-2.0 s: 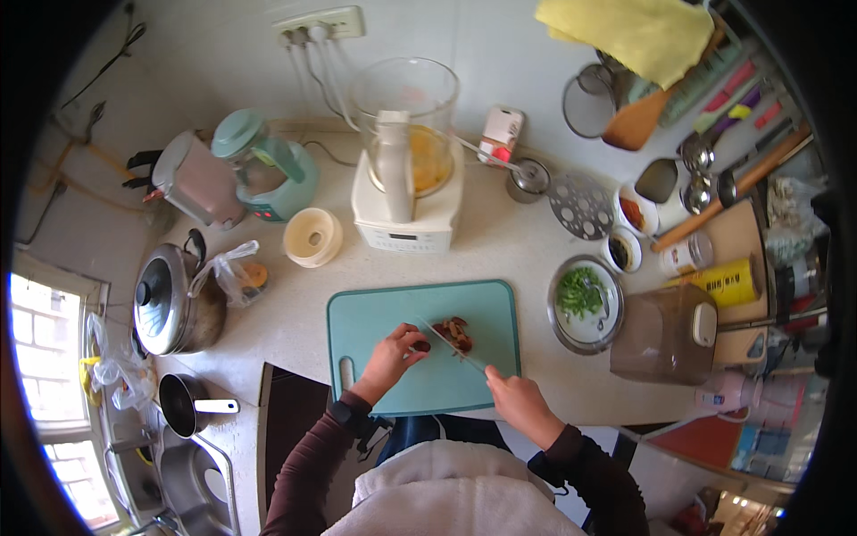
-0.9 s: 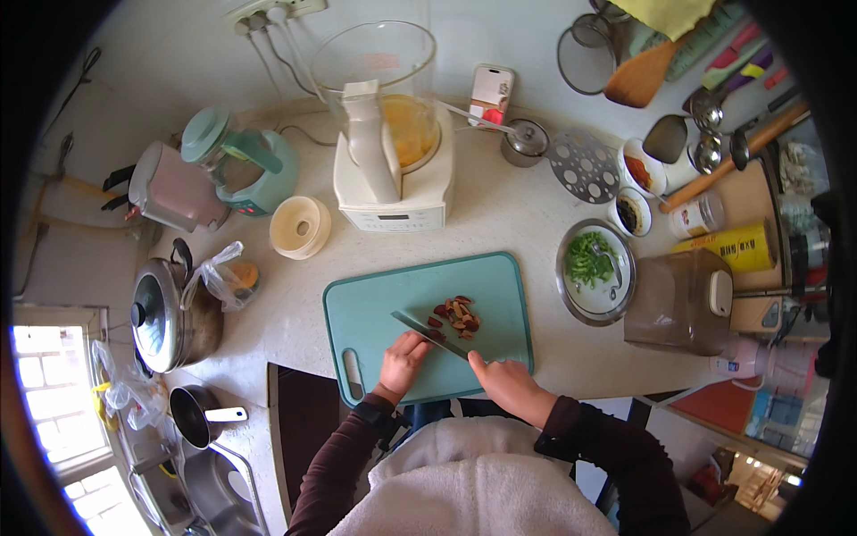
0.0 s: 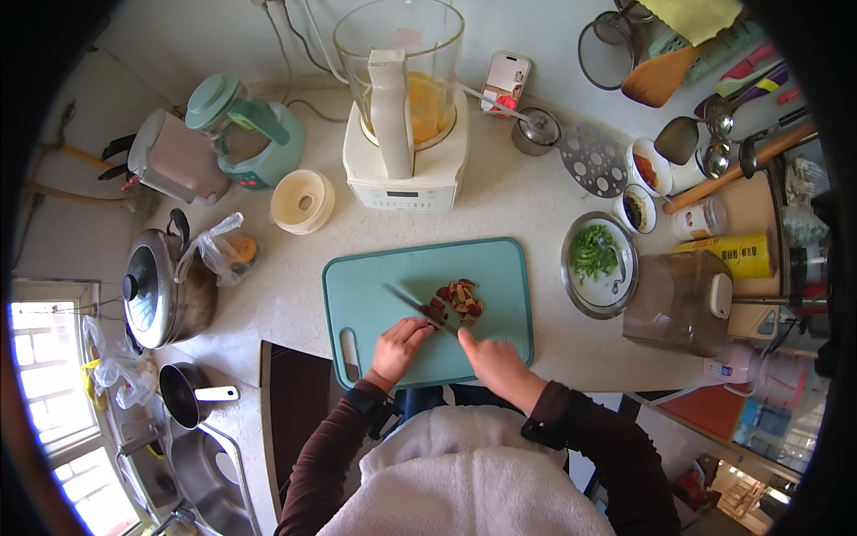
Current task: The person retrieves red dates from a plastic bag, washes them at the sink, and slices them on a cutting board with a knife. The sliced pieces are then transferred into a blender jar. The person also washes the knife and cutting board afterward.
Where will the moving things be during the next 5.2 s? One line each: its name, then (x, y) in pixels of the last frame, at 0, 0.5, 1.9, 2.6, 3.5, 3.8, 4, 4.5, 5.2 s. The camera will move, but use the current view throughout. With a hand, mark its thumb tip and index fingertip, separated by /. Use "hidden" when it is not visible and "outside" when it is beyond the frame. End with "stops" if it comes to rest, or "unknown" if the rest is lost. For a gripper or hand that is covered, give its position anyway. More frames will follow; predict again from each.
cleaver with wooden handle: (431, 316) (463, 341) (451, 330) (446, 331) (471, 335) (471, 335) (465, 335) (455, 318) (467, 338)
right hand: (477, 352)/(472, 335) (508, 373)/(502, 355) (498, 368)/(494, 353) (493, 367)/(491, 359) (513, 371)/(506, 357) (513, 373)/(510, 362) (513, 376)/(507, 361) (496, 357)/(489, 336) (514, 376)/(509, 362)

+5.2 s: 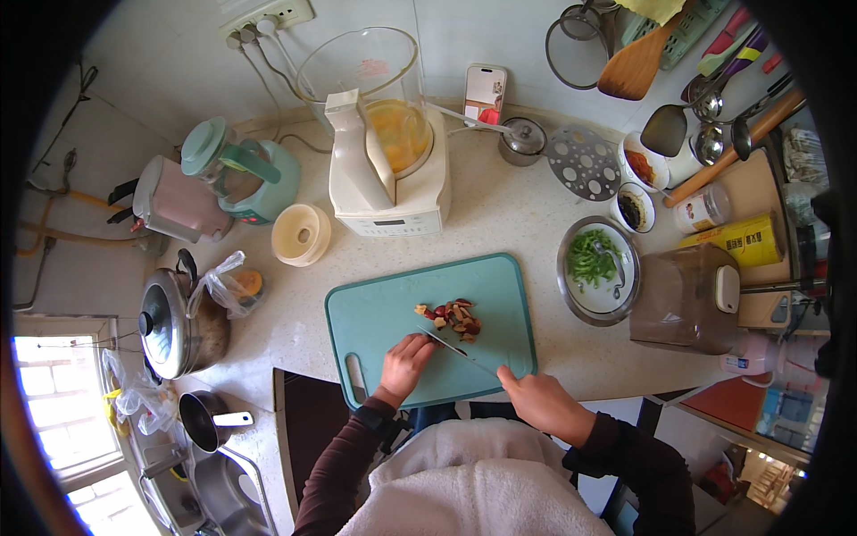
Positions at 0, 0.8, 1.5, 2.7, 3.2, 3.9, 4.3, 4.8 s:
cleaver with wooden handle: (467, 356) (447, 345) (454, 358) (450, 356) (451, 342) (463, 321) (463, 333) (463, 350)
single red date: (430, 339) (424, 343) (425, 341) (420, 342) (419, 328) (144, 447) (154, 411) hidden
left hand: (427, 356)/(432, 347) (419, 359)/(424, 349) (421, 359)/(426, 348) (427, 351)/(422, 341) (425, 345)/(421, 340) (144, 443)/(145, 443) (156, 413)/(156, 412) (133, 418)/(134, 414)
right hand: (516, 391)/(510, 377) (491, 379)/(482, 358) (503, 392)/(497, 376) (494, 391)/(491, 380) (494, 372)/(488, 359) (508, 353)/(503, 331) (528, 362)/(537, 350) (508, 384)/(511, 378)

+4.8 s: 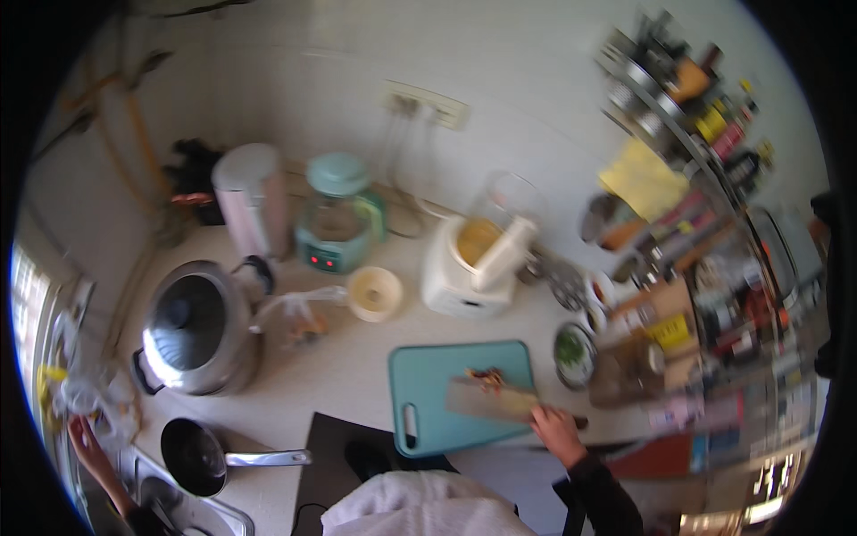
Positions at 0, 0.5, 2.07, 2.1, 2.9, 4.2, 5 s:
cleaver with wooden handle: (498, 403) (503, 414) (496, 396) (493, 397) (526, 386) (581, 267) (545, 377)
pile of sliced red dates: (485, 378) (485, 378) (475, 390) (476, 391) (498, 376) hidden (483, 239)
left hand: (81, 413)/(82, 408) (477, 422)/(468, 388) (483, 381)/(476, 368) (485, 381)/(478, 368) (540, 336)/(535, 323) (512, 195)/(510, 192) (480, 180)/(489, 188)
right hand: (532, 424)/(538, 418) (539, 417)/(542, 414) (507, 421)/(505, 425) (503, 422)/(502, 427) (548, 402)/(543, 406) (601, 284)/(599, 296) (566, 401)/(559, 407)

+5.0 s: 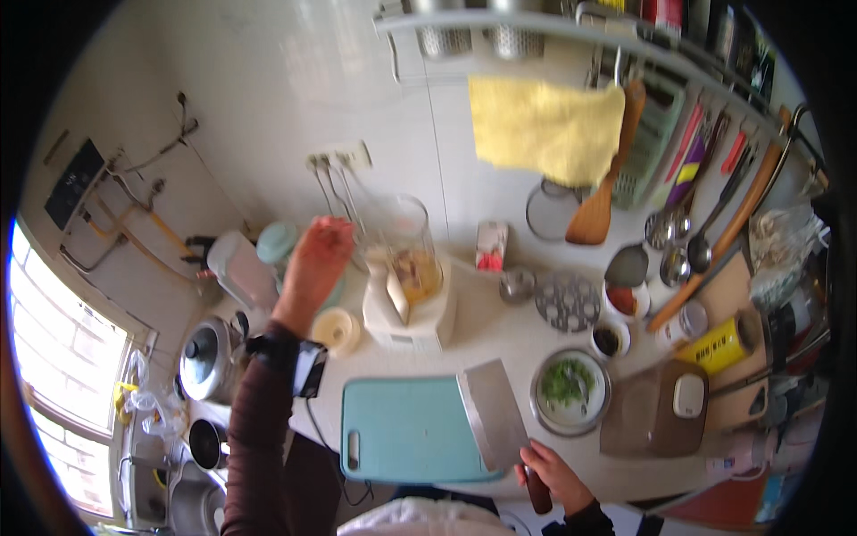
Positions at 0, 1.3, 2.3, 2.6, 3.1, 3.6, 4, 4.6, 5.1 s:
cleaver with wooden handle: (497, 421) (355, 481) (203, 511) (184, 529) (184, 528) outside outside (170, 534) (199, 526)
teal cutting board: (422, 429) (307, 502) (180, 526) outside outside (181, 531) (183, 532) (177, 528) (173, 526)
left hand: (311, 228)/(324, 232) outside/(267, 524) outside/(174, 530) outside outside outside outside outside outside
right hand: (522, 452)/(516, 459) (390, 509)/(391, 502) (214, 524)/(220, 522) outside outside/(191, 535) outside outside outside/(180, 535) outside/(208, 526)

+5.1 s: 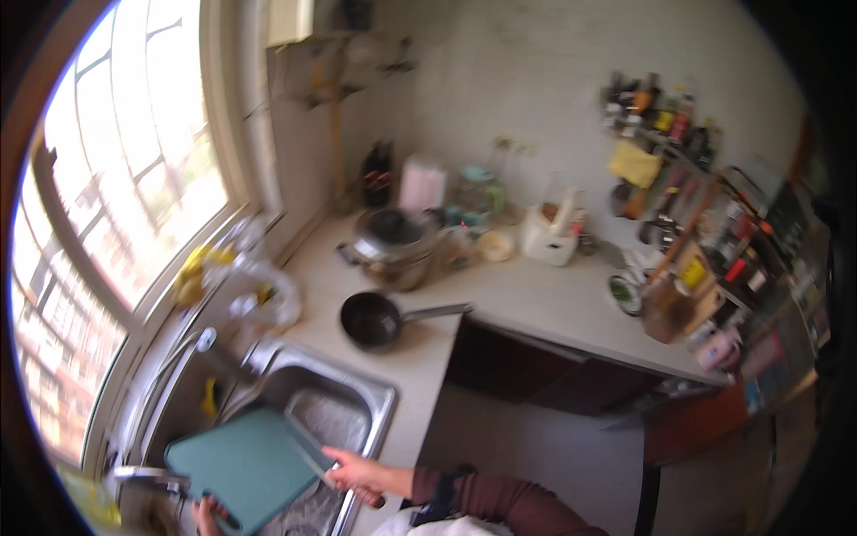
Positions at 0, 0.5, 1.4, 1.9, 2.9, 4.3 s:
cleaver with wooden handle: (313, 452) (343, 431) (394, 430) (431, 382) (419, 388) (631, 304)
teal cutting board: (244, 466) (248, 459) (282, 505) (288, 481) (299, 501) (571, 332)
left hand: (205, 499)/(208, 503) (219, 523)/(204, 511) outside outside outside (546, 316)/(546, 318)
right hand: (328, 475)/(322, 452) (359, 459)/(338, 433) (432, 462)/(404, 433) (470, 424)/(443, 394) (450, 431)/(427, 406) (643, 343)/(641, 331)

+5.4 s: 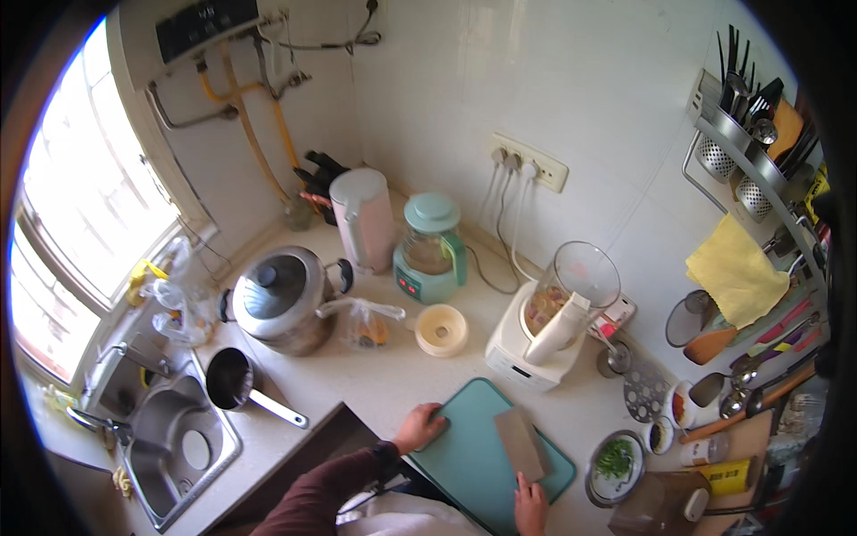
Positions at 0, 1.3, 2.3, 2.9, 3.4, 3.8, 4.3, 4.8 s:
pumpkin piece in clear plastic bag: (366, 326) (489, 450) (535, 511) outside outside hidden hidden hidden
left hand: (443, 420)/(439, 407) (489, 411)/(493, 414) (517, 520)/(536, 502) outside outside unknown
right hand: (516, 494)/(522, 476) (509, 491)/(511, 462) (521, 524)/(558, 512) outside unknown

